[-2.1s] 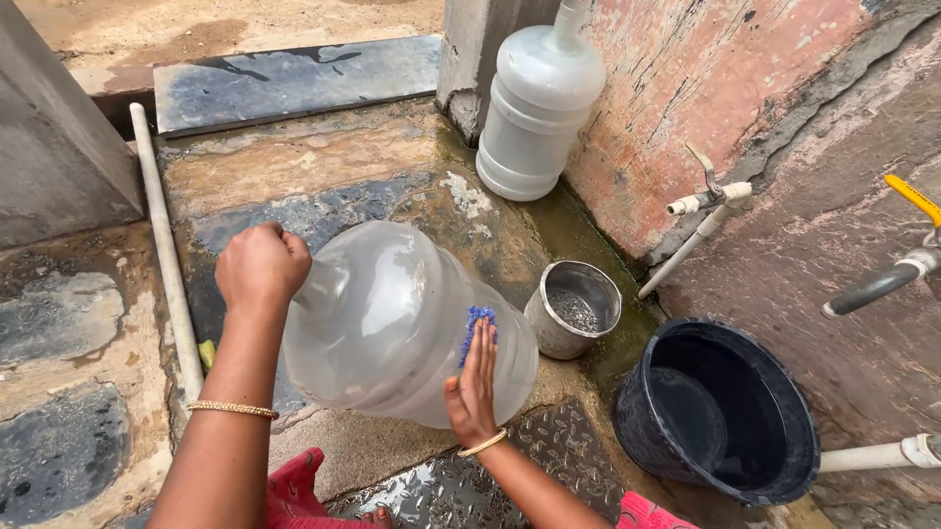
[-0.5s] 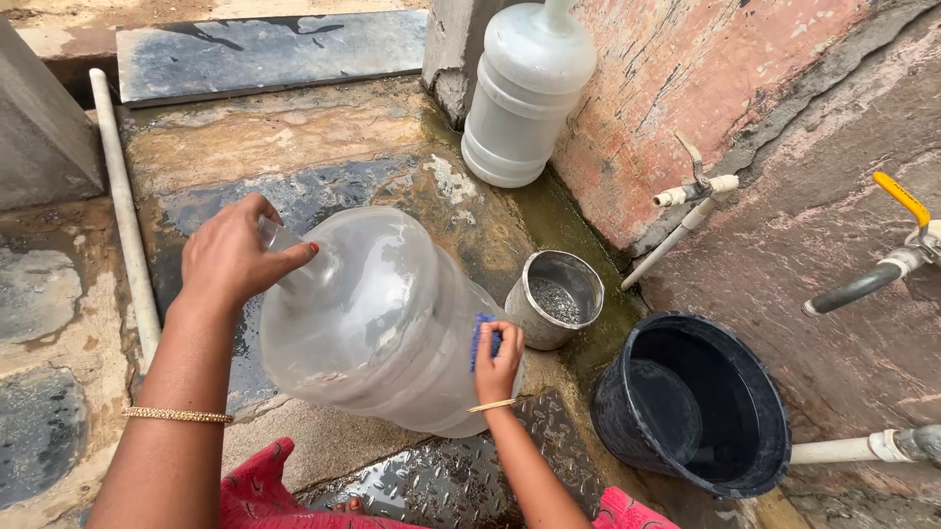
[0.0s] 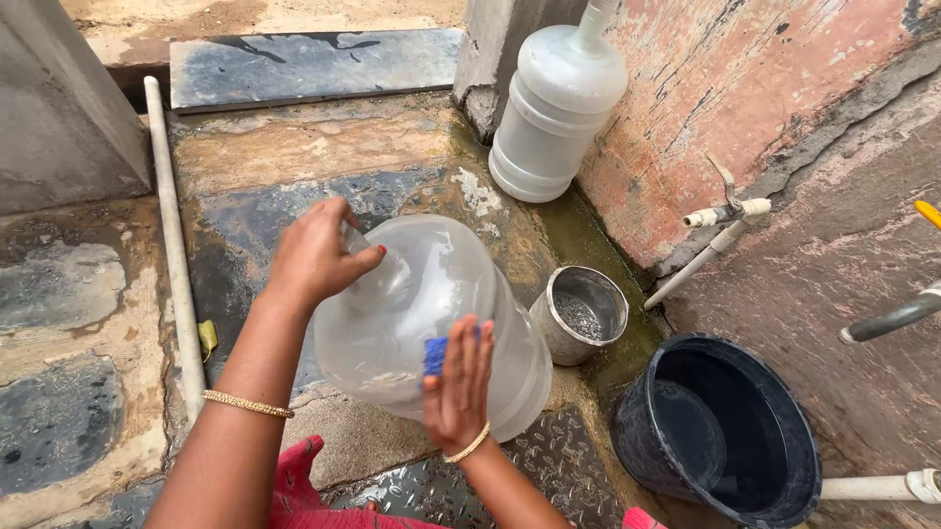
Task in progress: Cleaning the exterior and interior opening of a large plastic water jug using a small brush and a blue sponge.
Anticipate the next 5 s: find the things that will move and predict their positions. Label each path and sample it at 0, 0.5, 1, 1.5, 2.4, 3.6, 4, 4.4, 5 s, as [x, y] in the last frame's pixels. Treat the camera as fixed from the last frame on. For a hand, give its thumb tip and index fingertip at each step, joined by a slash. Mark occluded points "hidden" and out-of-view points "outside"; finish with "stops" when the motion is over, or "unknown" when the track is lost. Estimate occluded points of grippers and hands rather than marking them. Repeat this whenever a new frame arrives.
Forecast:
clear plastic water jug with spigot: [426, 323] [411, 351] [413, 354] [420, 348] [428, 328] [425, 323] stops
blue sponge: [441, 354] [437, 296] [433, 282] [419, 332] [450, 390] [537, 349] [544, 379] [537, 342] [507, 348]
left hand: [373, 250]/[340, 223] [390, 262]/[361, 232] [417, 257]/[387, 227] [413, 250]/[384, 225] [375, 236]/[349, 217] [348, 247]/[320, 229] [340, 250]/[310, 233] [329, 247]/[299, 233] [327, 244]/[298, 233]
right hand: [433, 377]/[461, 325] [430, 304]/[457, 259] [408, 315]/[433, 260] [370, 382]/[406, 306] [421, 440]/[467, 376] [522, 357]/[544, 345] [562, 368]/[544, 367] [548, 352]/[545, 342] [489, 375]/[514, 342]

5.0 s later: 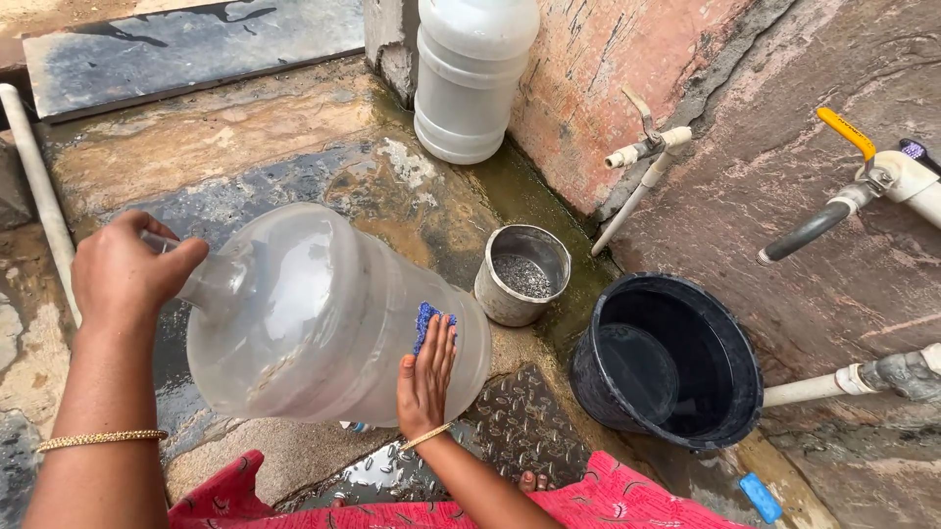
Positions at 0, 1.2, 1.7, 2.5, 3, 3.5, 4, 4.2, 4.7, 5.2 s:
blue sponge: [429, 325] [422, 292] [412, 289] [279, 358] [247, 336] [324, 364] [394, 312] [451, 309] [457, 322] [485, 345]
left hand: [199, 251]/[164, 244] [225, 264]/[155, 239] [252, 264]/[200, 246] [253, 256]/[206, 244] [253, 247]/[213, 234] [232, 247]/[206, 237] [228, 252]/[200, 243] [216, 249]/[191, 249] [219, 251]/[192, 250] [193, 246]/[154, 243]
right hand: [410, 357]/[440, 317] [425, 307]/[425, 284] [417, 302]/[424, 273] [267, 399]/[252, 346] [235, 386]/[223, 344] [322, 396]/[308, 353] [383, 338]/[411, 289] [444, 324]/[465, 302] [444, 336]/[465, 316] [500, 330]/[479, 331]

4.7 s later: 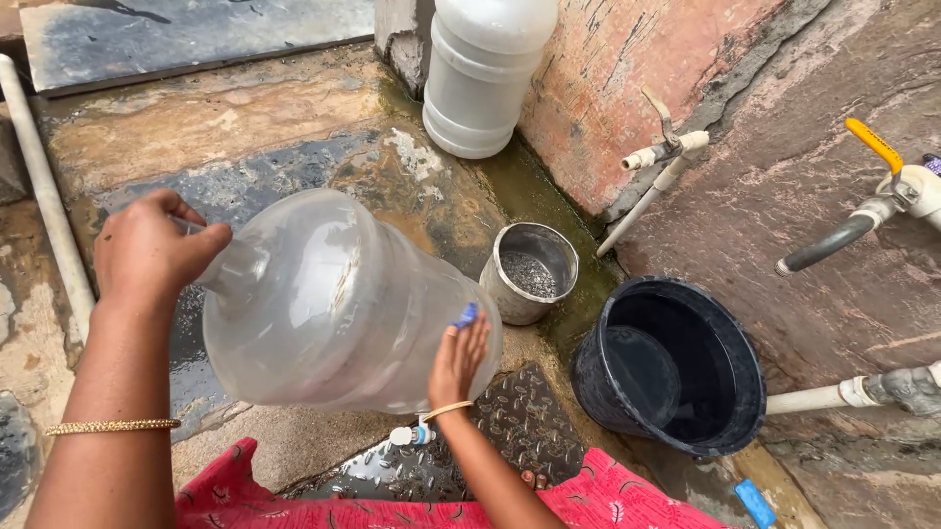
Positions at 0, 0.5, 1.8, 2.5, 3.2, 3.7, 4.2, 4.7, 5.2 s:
clear plastic water jug with spigot: [347, 304] [331, 297] [348, 310] [350, 307] [347, 326] [352, 335] [341, 330] [327, 315] [332, 313]
blue sponge: [466, 316] [490, 339] [429, 261] [314, 319] [288, 364] [370, 281] [354, 306] [312, 376] [380, 322]
left hand: [224, 240]/[195, 237] [197, 234]/[155, 230] [283, 228]/[230, 198] [306, 214]/[282, 187] [296, 238]/[265, 213] [325, 249]/[299, 226] [283, 219]/[274, 219] [199, 213]/[191, 212] [199, 217]/[190, 214]
right hand: [453, 330]/[474, 310] [506, 324]/[485, 325] [432, 290]/[438, 250] [268, 395]/[266, 333] [276, 405]/[282, 334] [318, 364]/[369, 252] [276, 392]/[348, 280] [286, 471]/[299, 381] [356, 389]/[400, 291]

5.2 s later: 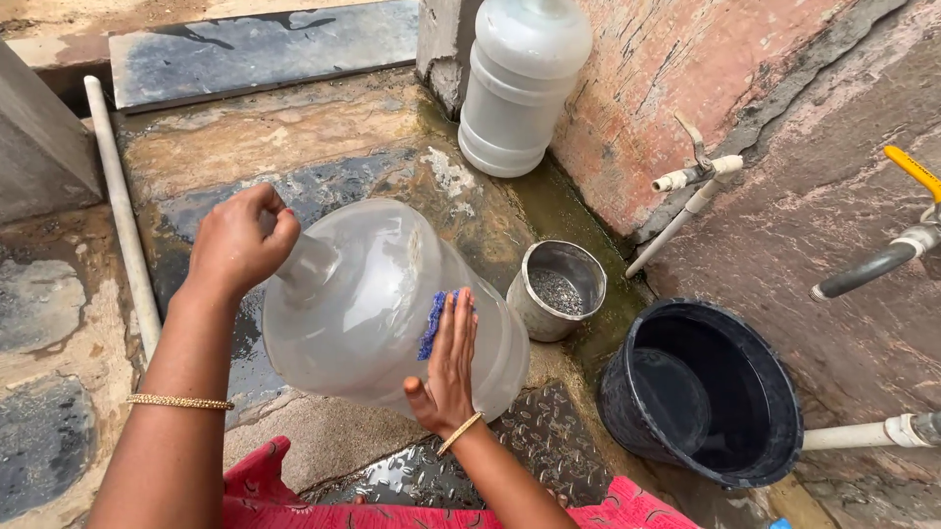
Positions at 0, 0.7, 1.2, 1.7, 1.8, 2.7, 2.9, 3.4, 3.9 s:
clear plastic water jug with spigot: [390, 312] [387, 304] [381, 290] [370, 313] [370, 310] [363, 312] [366, 314] [370, 307] [396, 304]
blue sponge: [437, 322] [522, 351] [519, 321] [499, 310] [456, 292] [484, 347] [482, 349] [488, 344] [488, 291]
left hand: [286, 217]/[277, 214] [303, 202]/[291, 201] [284, 201]/[270, 200] [301, 238]/[252, 204] [298, 235]/[248, 211] [288, 232]/[263, 218] [294, 229]/[269, 213] [300, 226]/[277, 213] [308, 230]/[272, 218]
right hand: [414, 380]/[455, 296] [514, 347]/[528, 345] [510, 325]/[525, 324] [490, 302]/[502, 307] [435, 320]/[465, 290] [483, 311]/[495, 325] [457, 323]/[494, 326] [504, 297]/[497, 327] [481, 305]/[496, 292]

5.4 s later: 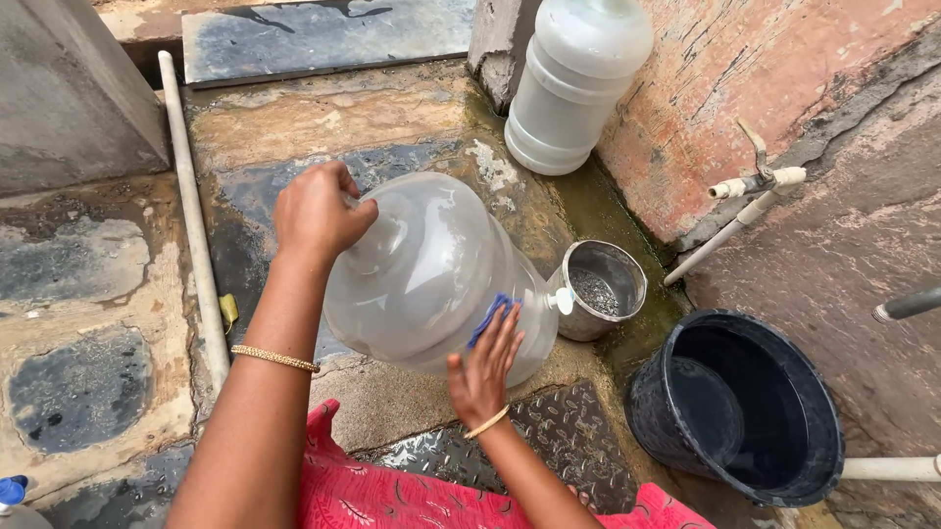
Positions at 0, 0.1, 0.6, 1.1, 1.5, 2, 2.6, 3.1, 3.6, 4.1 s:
clear plastic water jug with spigot: [434, 276] [434, 281] [429, 279] [429, 280] [427, 286] [429, 276] [424, 278] [421, 277] [424, 302] [434, 284]
blue sponge: [490, 319] [525, 279] [534, 306] [533, 355] [553, 325] [525, 342] [482, 343] [494, 333] [554, 357] [504, 329]
left hand: [367, 206]/[345, 198] [371, 209]/[353, 197] [356, 208]/[339, 199] [354, 211]/[334, 200] [352, 216]/[329, 205] [348, 208]/[328, 203] [338, 213]/[315, 206] [337, 216]/[315, 209] [334, 211]/[301, 210] [353, 218]/[313, 196]
right hand: [454, 358]/[506, 306] [506, 312]/[534, 282] [516, 329]/[542, 303] [513, 368]/[545, 350] [531, 353]/[554, 332] [490, 360]/[537, 338] [458, 371]/[501, 338] [482, 355]/[509, 327] [579, 340]/[537, 343] [484, 347]/[515, 323]

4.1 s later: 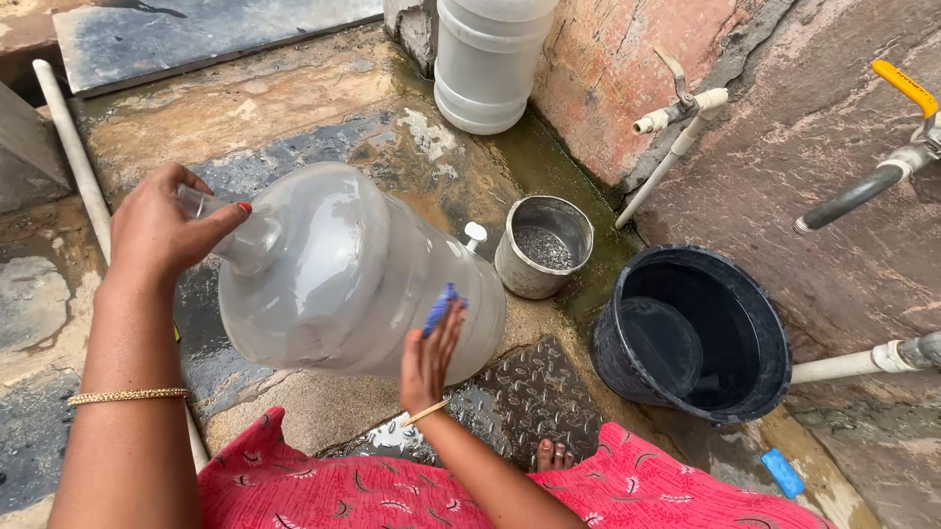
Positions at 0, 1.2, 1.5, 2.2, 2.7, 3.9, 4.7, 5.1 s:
clear plastic water jug with spigot: [357, 275] [351, 272] [349, 271] [345, 293] [351, 304] [368, 290] [371, 282] [378, 305]
blue sponge: [441, 309] [459, 300] [408, 270] [367, 272] [380, 278] [462, 271] [520, 313] [515, 299]
left hand: [249, 219]/[201, 203] [252, 208]/[195, 196] [259, 209]/[205, 192] [292, 210]/[267, 188] [342, 212]/[320, 188] [298, 203]/[279, 185] [279, 212]/[244, 196] [275, 216]/[230, 208]
right hand: [420, 331]/[455, 301] [441, 314]/[467, 301] [384, 313]/[416, 257] [336, 322]/[358, 253] [351, 325]/[366, 273] [468, 291]/[463, 271] [508, 303]/[525, 301] [527, 288]/[517, 299]

